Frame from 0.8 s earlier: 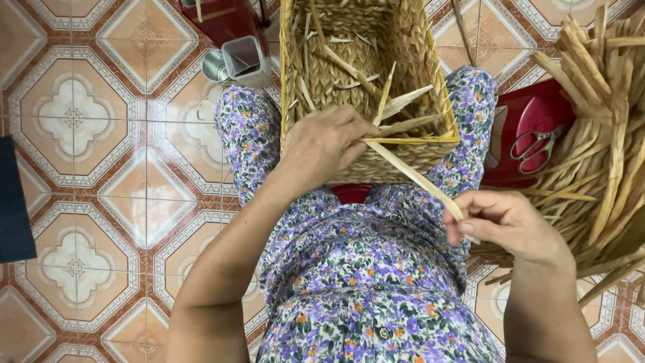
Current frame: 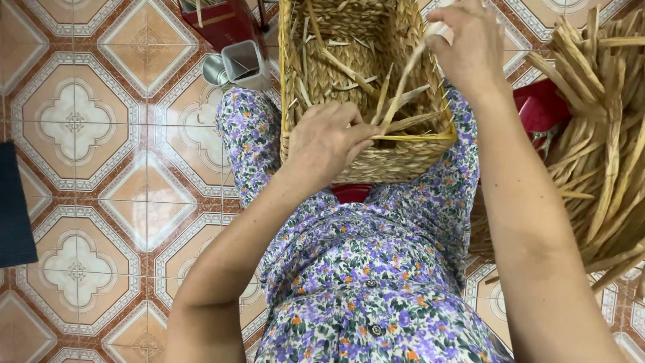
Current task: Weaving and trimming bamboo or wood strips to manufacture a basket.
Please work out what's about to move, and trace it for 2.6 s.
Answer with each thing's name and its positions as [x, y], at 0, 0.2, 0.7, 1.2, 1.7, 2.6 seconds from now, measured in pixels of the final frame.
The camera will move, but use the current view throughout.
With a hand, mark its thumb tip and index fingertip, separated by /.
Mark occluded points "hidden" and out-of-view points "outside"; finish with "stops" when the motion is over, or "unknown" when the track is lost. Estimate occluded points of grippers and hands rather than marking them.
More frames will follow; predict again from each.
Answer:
pale flat weaving strip: [407, 73] [378, 94] [381, 147] [428, 174] [466, 175] [382, 113]
left hand: [371, 145]/[376, 132] [376, 145]/[375, 139] [361, 101]/[363, 107] [334, 83]/[344, 74] [369, 146]/[372, 133] [388, 143]/[376, 145]
right hand: [431, 40]/[433, 25] [435, 93]/[430, 98] [400, 169]/[397, 171] [448, 201]/[441, 199] [482, 192]/[471, 190] [403, 166]/[400, 143]

